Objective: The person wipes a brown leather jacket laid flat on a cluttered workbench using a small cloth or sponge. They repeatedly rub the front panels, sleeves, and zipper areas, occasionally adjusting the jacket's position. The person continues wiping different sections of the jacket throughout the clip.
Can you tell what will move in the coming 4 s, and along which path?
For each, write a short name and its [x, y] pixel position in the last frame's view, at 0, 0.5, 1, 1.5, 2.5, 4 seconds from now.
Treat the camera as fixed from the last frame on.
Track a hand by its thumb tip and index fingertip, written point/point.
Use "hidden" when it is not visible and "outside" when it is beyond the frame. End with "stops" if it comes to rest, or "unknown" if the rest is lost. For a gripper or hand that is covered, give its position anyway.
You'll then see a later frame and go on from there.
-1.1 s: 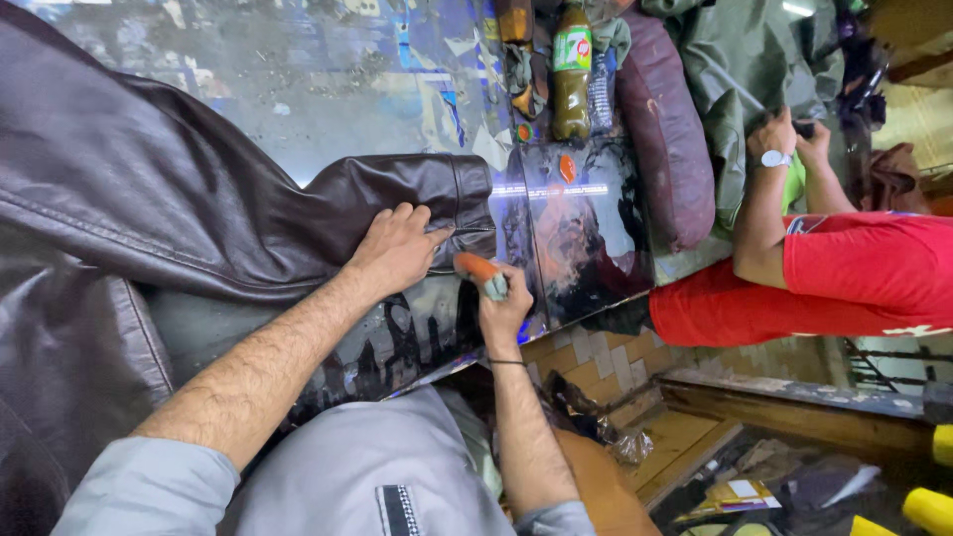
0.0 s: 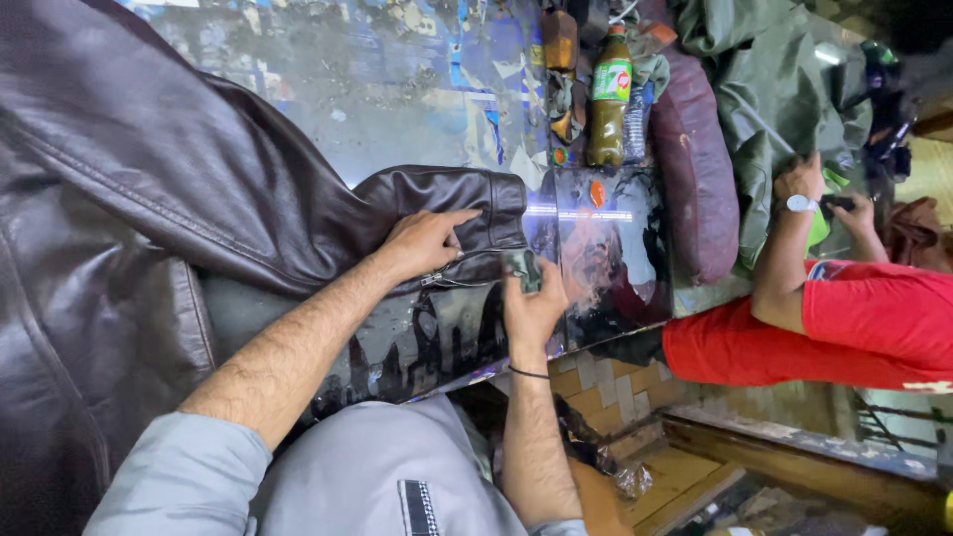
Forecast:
brown leather jacket: [156, 223] [157, 229] [160, 224] [152, 216] [138, 220] [114, 227]
grey-green cloth with orange patch: [521, 270] [461, 277] [523, 287] [438, 295] [472, 286] [544, 252]
left hand: [453, 253]/[476, 211] [454, 251]/[480, 210] [457, 259]/[477, 221] [452, 258]/[470, 223] [443, 250]/[463, 212] [441, 296]/[456, 268]
right hand: [501, 268]/[520, 259] [491, 288]/[472, 266] [529, 300]/[518, 273] [455, 307]/[466, 277] [488, 276]/[502, 279] [545, 258]/[555, 240]

